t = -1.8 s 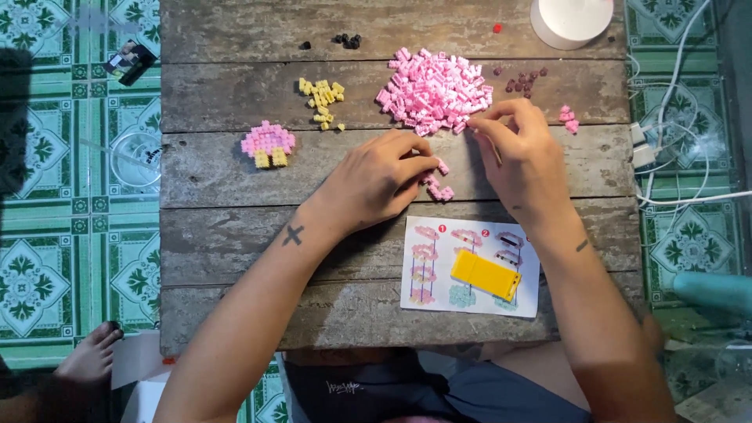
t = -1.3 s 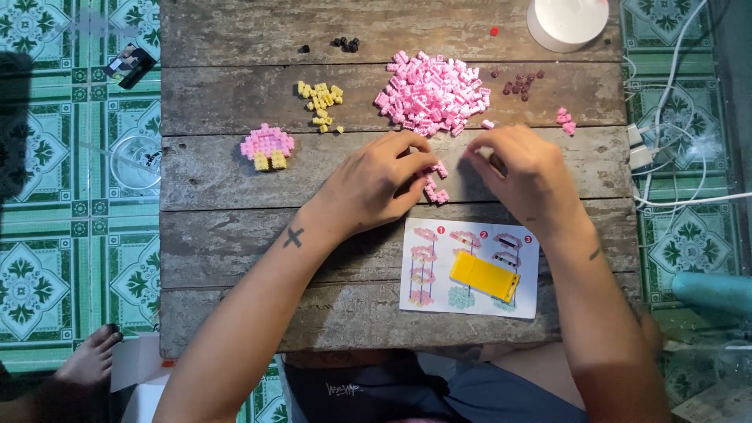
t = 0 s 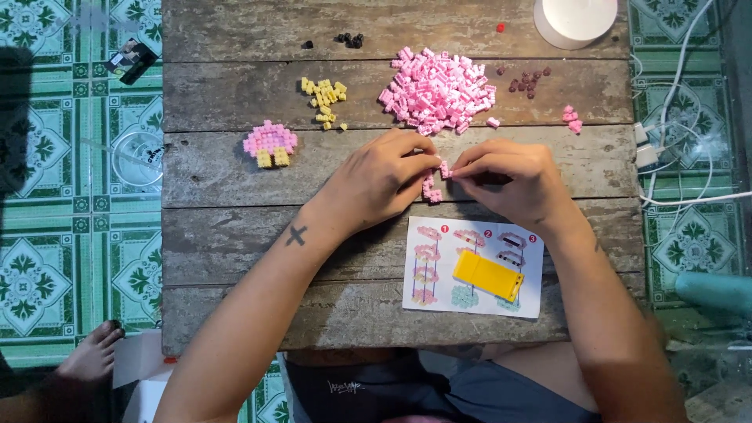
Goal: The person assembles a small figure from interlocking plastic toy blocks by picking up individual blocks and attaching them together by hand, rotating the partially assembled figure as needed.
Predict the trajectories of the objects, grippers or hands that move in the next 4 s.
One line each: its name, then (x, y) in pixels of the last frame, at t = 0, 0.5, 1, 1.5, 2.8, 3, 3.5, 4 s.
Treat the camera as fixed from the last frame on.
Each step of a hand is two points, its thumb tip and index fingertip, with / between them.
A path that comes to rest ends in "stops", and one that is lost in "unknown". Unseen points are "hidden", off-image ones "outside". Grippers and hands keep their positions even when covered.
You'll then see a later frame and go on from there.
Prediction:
left hand: (422, 177)/(432, 169) (422, 177)/(434, 169) (421, 178)/(433, 168) (429, 189)/(420, 175) (430, 186)/(436, 174) (430, 185)/(436, 174) (435, 196)/(436, 174) (432, 195)/(435, 177)
right hand: (463, 181)/(461, 178) (459, 187)/(459, 183) (459, 192)/(456, 185) (475, 130)/(460, 118) (469, 128)/(457, 126) (469, 135)/(463, 130) (479, 174)/(471, 166) (464, 182)/(461, 178)

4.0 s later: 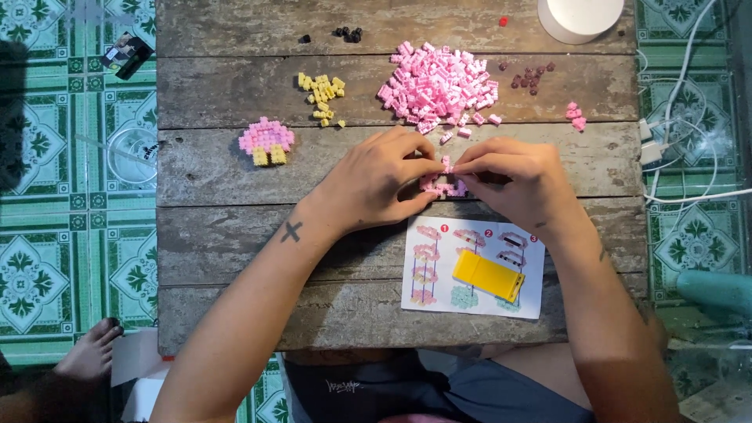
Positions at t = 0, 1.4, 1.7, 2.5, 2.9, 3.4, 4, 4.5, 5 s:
pink block ring section: (444, 181) (440, 168) (440, 158) (439, 161) (435, 164) (430, 156) stops
left hand: (431, 194)/(433, 175) (437, 187)/(432, 154) (435, 174)/(431, 139) (438, 160)/(432, 146) (446, 171)/(436, 154) (440, 163)/(433, 144) (438, 159)/(434, 140) (441, 166)/(442, 142) (270, 140)/(233, 107)
right hand: (463, 180)/(460, 176) (481, 147)/(482, 135) (471, 158)/(469, 144) (459, 167)/(465, 151) (455, 171)/(462, 152) (449, 177)/(451, 160) (445, 176)/(449, 151) (451, 170)/(450, 156) (450, 169)/(448, 156)

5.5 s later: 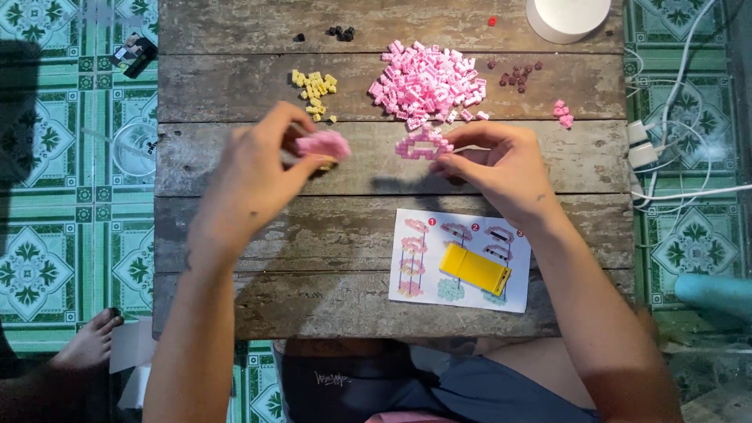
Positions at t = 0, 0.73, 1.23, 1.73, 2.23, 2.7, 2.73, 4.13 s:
pink and yellow block figure: (322, 148) (425, 139) (429, 140) (435, 140) (438, 137) (429, 147) (429, 147) (436, 135)
pink block ring section: (423, 145) (442, 125) (439, 129) (437, 131) (439, 131) hidden hidden hidden
left hand: (323, 160)/(313, 126) (410, 144)/(423, 113) (396, 137)/(424, 109) (418, 147)/(423, 111) (418, 148)/(430, 114) (428, 154)/(430, 135) (428, 153)/(430, 135) (430, 151)/(434, 107)
right hand: (443, 164)/(442, 139) (467, 139)/(470, 115) (467, 143)/(467, 126) (456, 146)/(458, 127) (448, 153)/(453, 124) (440, 160)/(442, 135) (440, 160)/(441, 136) (445, 153)/(453, 115)

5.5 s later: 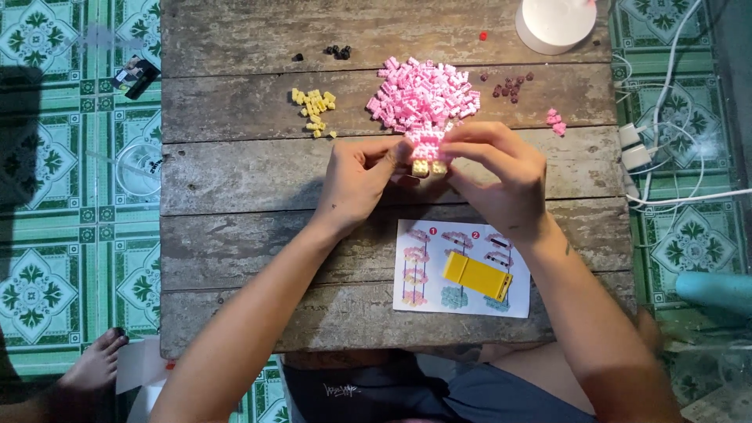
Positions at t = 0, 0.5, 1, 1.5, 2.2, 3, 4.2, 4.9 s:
pink and yellow block figure: (428, 152) (440, 150) (426, 160) (327, 172) (278, 145) stops
left hand: (420, 138)/(432, 157) (423, 170)/(428, 131) (416, 170)/(422, 150) (314, 182)/(319, 162) (325, 176)/(343, 162) (419, 166)/(414, 163) (418, 170)/(421, 169) (418, 170)/(421, 167)
right hand: (435, 158)/(437, 146) (451, 153)/(452, 135) (442, 164)/(443, 145) (470, 128)/(461, 121) (437, 153)/(437, 148) (467, 166)/(470, 159) (435, 174)/(440, 171) (437, 177)/(442, 171)

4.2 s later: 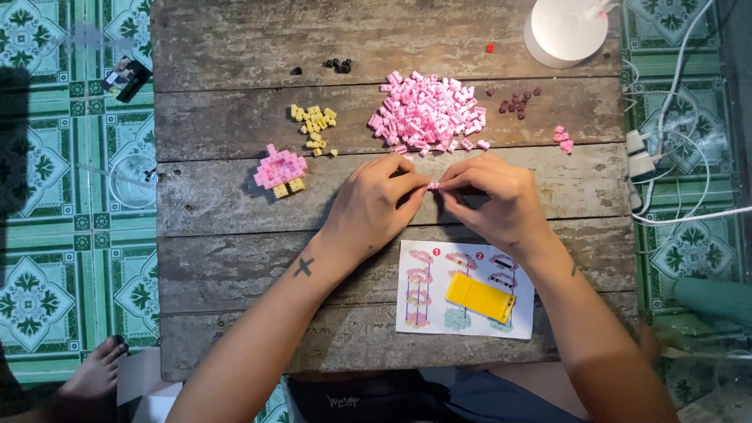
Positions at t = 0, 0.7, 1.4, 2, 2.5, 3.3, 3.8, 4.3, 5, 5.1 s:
right hand: (440, 193)/(445, 190) (441, 195)/(447, 190) (470, 142)/(462, 130) (463, 185)/(457, 177) (460, 190)/(458, 188) (448, 196)/(450, 195) (449, 192)/(451, 195) (444, 181)/(441, 177) (452, 200)/(454, 199) (453, 198)/(454, 197)

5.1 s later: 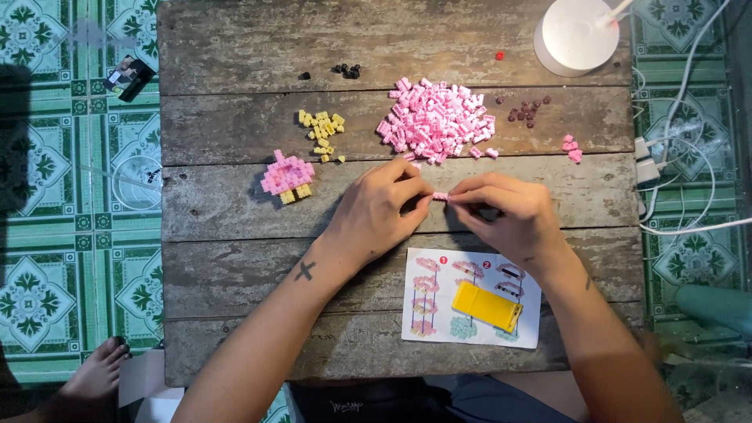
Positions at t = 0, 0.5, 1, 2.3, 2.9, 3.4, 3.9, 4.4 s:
left hand: (425, 199)/(423, 199) (424, 199)/(424, 200) (426, 198)/(424, 199) (438, 190)/(449, 170) (444, 195)/(449, 181) (446, 195)/(450, 181) (444, 196)/(448, 182) (435, 193)/(442, 179)
right hand: (458, 202)/(459, 201) (459, 198)/(460, 200) (457, 197)/(456, 197) (476, 178)/(467, 169) (466, 183)/(460, 172) (465, 184)/(458, 173) (460, 184)/(455, 173) (475, 155)/(471, 147)

